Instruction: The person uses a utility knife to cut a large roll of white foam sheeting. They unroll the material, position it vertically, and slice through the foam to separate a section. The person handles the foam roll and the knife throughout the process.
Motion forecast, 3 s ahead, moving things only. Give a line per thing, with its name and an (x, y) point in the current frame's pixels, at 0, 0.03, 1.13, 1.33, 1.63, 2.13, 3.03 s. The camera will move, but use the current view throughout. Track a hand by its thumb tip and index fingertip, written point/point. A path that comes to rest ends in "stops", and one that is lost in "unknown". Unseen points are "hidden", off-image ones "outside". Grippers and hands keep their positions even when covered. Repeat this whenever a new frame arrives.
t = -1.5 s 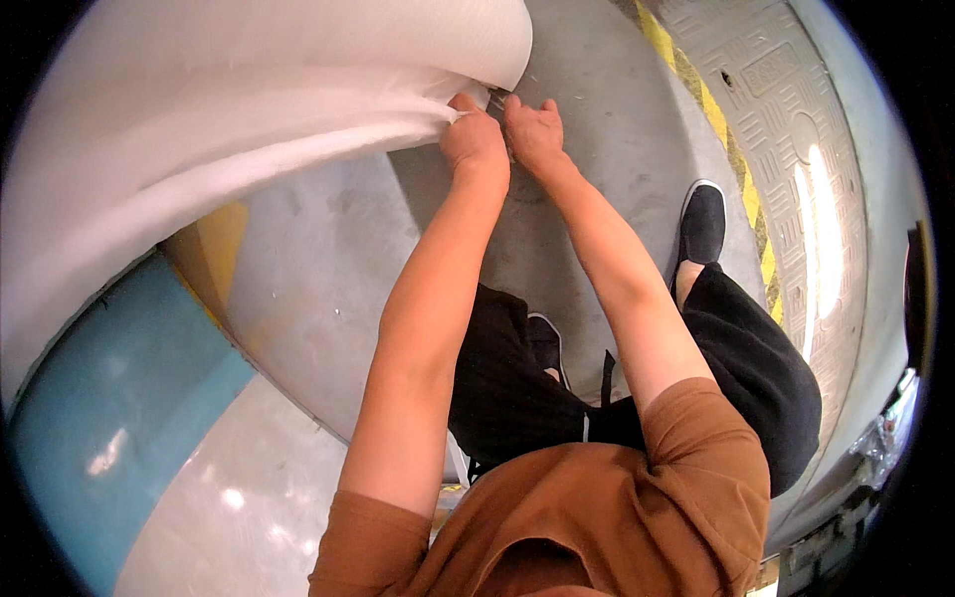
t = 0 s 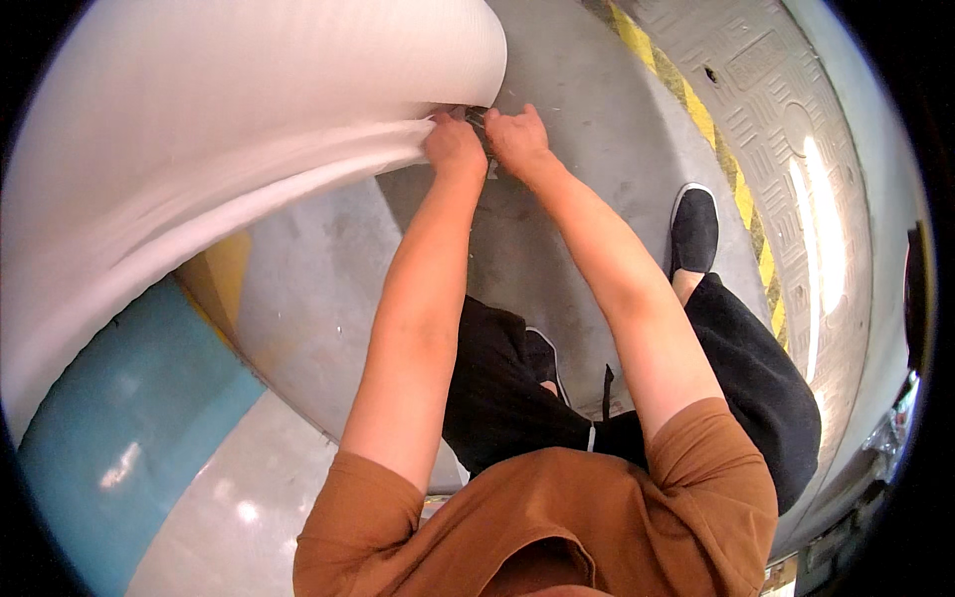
large white foam sheet roll: (261, 112) (261, 114) (271, 97) (245, 60) (248, 9) (114, 18) hidden
utility knife: (477, 119) (478, 120) (400, 134) (413, 112) (563, 15) (512, 26) (183, 125)
left hand: (459, 133)/(451, 121) (459, 133)/(451, 122) (368, 159)/(380, 162) (325, 145)/(355, 143) (303, 162)/(302, 136) (163, 139)/(68, 136) (155, 226)/(122, 251)
right hand: (497, 133)/(499, 132) (497, 132)/(499, 132) (440, 95)/(421, 87) (466, 70)/(444, 57) (610, 8)/outside (551, 17)/outside (185, 11)/outside

